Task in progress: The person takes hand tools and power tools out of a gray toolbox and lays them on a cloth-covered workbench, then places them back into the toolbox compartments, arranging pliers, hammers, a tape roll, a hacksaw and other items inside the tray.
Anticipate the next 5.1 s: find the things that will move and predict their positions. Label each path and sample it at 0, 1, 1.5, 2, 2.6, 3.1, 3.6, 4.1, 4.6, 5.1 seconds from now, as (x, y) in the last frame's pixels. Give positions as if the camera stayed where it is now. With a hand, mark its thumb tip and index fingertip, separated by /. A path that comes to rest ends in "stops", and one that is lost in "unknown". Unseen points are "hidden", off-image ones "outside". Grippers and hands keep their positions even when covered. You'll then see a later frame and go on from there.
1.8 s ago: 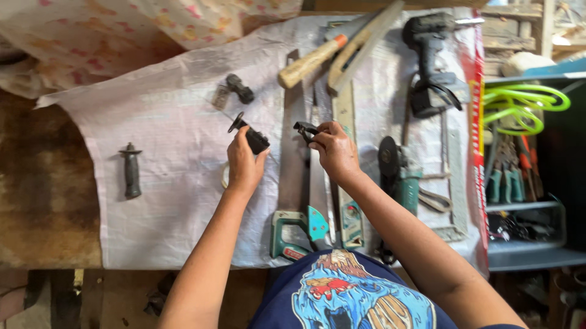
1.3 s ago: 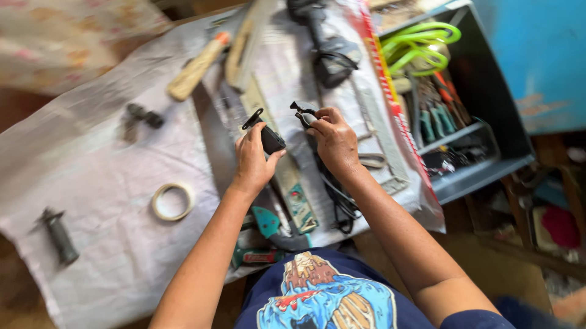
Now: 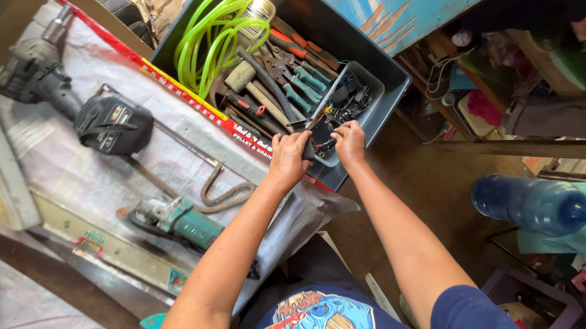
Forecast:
black guide bracket attachment: (307, 144) (317, 141) (332, 150) (323, 152) (319, 154) (316, 168) (312, 185) stops
black ring clamp guard: (325, 142) (329, 127) (332, 143) stops
left hand: (309, 164)/(309, 132) (318, 157)/(317, 127) (336, 163)/(328, 135) (312, 153)/(314, 149) (305, 151)/(307, 147) (296, 140)/(272, 109) (190, 186)/(129, 172) (101, 274)/(29, 275) outside outside
right hand: (333, 134)/(335, 131) (331, 137)/(331, 137) (331, 143)/(328, 142) (326, 149)/(326, 145) (324, 150)/(326, 149) (292, 121)/(311, 93) (194, 161)/(201, 116) (104, 244)/(78, 203) (70, 317)/(39, 281) outside

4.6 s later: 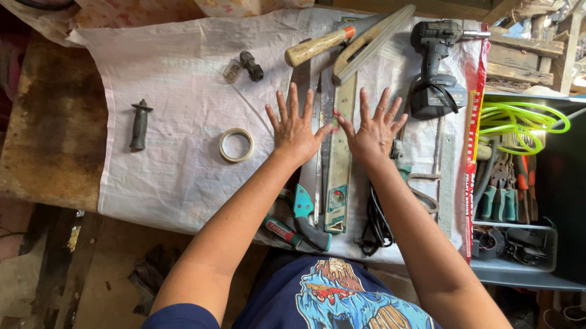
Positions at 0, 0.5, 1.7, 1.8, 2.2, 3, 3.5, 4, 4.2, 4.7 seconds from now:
small smoky transparent plastic piece: (233, 71) (233, 71) (224, 82) (232, 88) (289, 88) (419, 149) (459, 200) (465, 218) (463, 218) (462, 222)
black knobbed tool fitting: (251, 66) (251, 66) (250, 76) (258, 80) (314, 83) (453, 163) (483, 233) (489, 239) (484, 237) (494, 236)
left hand: (332, 127)/(310, 90) (280, 118)/(259, 89) (228, 92)/(225, 86) (235, 96)/(233, 91) (289, 98)/(284, 90) (425, 160)/(432, 144) (465, 207)/(480, 195) (470, 224)/(483, 212) stops
right hand: (339, 120)/(364, 90) (287, 126)/(301, 93) (251, 91)/(247, 85) (258, 100)/(255, 90) (308, 106)/(314, 89) (432, 172)/(454, 167) (472, 234)/(494, 234) (489, 247)/(490, 245) (486, 246)/(488, 242) (486, 240)/(492, 241)

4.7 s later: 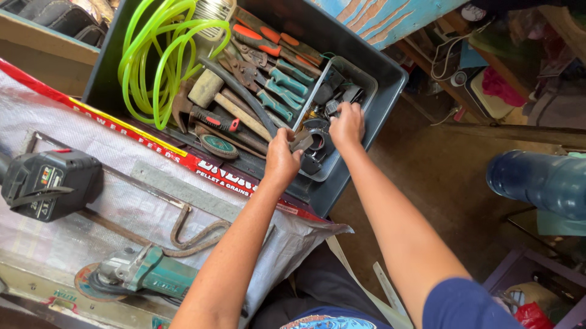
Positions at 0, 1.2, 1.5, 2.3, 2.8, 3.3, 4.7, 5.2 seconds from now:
small smoky transparent plastic piece: (301, 142) (310, 117) hidden hidden hidden hidden hidden hidden
black knobbed tool fitting: (334, 109) hidden hidden hidden hidden (337, 128) stops
left hand: (302, 151)/(291, 134) (297, 153)/(289, 140) (294, 156)/(286, 142) (247, 167)/(200, 141) (152, 243)/(75, 236) outside outside outside
right hand: (335, 119)/(338, 112) (312, 115)/(319, 99) (307, 123)/(315, 99) (240, 141)/(251, 105) (160, 203)/(156, 155) outside/(24, 306) outside outside

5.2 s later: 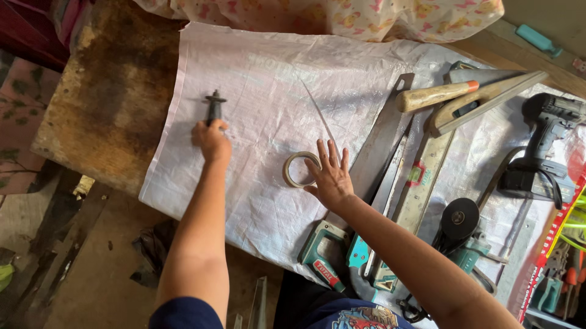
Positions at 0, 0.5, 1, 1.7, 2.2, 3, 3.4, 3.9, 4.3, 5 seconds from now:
black guide bracket attachment: (492, 314) (492, 314) (492, 314) (492, 314) (492, 314) (492, 314) (492, 314) (492, 314) (486, 323) (464, 318)
black ring clamp guard: (524, 323) (524, 323) (524, 323) (524, 323) (524, 323) (524, 323) (524, 323) (524, 323) (521, 318) (502, 313)
black grinder side handle: (214, 112) (312, 159) (416, 198) (545, 299) outside (501, 328) outside outside outside outside
left hand: (220, 133)/(224, 128) (314, 180)/(303, 160) (410, 225)/(416, 195) (526, 316)/(551, 298) outside/(548, 323) outside/(533, 321) outside/(533, 324) outside/(538, 324) (513, 323)/(522, 327) (494, 320)/(499, 315)
right hand: (305, 190)/(306, 160) (316, 165)/(319, 160) (410, 204)/(415, 196) (531, 291)/(525, 288) (531, 328)/outside outside outside outside (501, 326)/outside outside

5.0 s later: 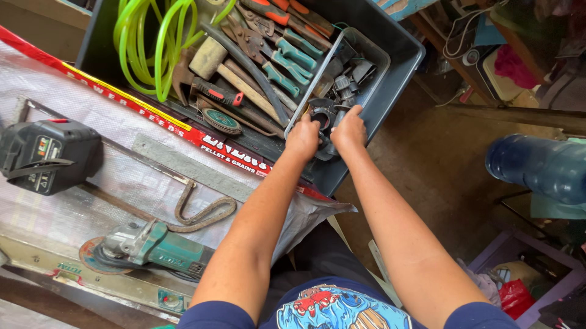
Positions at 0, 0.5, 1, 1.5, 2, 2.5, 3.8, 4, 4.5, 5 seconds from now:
black grinder side handle: (340, 122) (341, 118) (331, 109) (323, 108) (348, 109) (350, 105) (343, 95) (348, 98) (345, 109) hidden
left hand: (319, 140)/(315, 131) (321, 155)/(315, 147) (313, 139)/(312, 137) (312, 134)/(307, 121) (327, 134)/(321, 117) (334, 141)/(330, 123) (334, 128)/(329, 109) (335, 128)/(334, 109) (334, 137)/(338, 121) (330, 138)/(323, 109)
right hand: (334, 130)/(356, 114) (338, 122)/(356, 109) (329, 108)/(348, 99) (319, 109)/(336, 101) (346, 109)/(364, 98) (348, 106)/(364, 95) (366, 81)/(385, 63) (353, 91)/(366, 81) (348, 103)/(361, 90) (330, 95)/(348, 66)

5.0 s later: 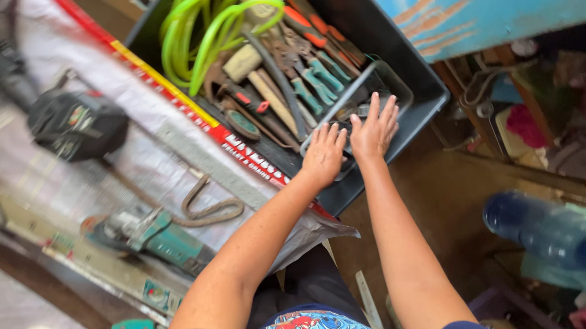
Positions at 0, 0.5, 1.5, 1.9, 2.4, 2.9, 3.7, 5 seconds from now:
roll of beige tape: hidden outside outside outside outside (47, 304) (268, 186) outside
left hand: (344, 158)/(343, 129) (297, 154)/(258, 112) (77, 310)/(34, 309) (86, 316)/(61, 313) outside (76, 315)/(83, 309) (245, 229)/(243, 208) (282, 150)/(265, 128)
right hand: (352, 117)/(375, 93) (310, 116)/(335, 86) (88, 280)/(61, 245) (92, 314)/(64, 287) (112, 317)/(84, 304) (99, 309)/(68, 310) (274, 207)/(273, 201) (290, 6)/(287, 3)

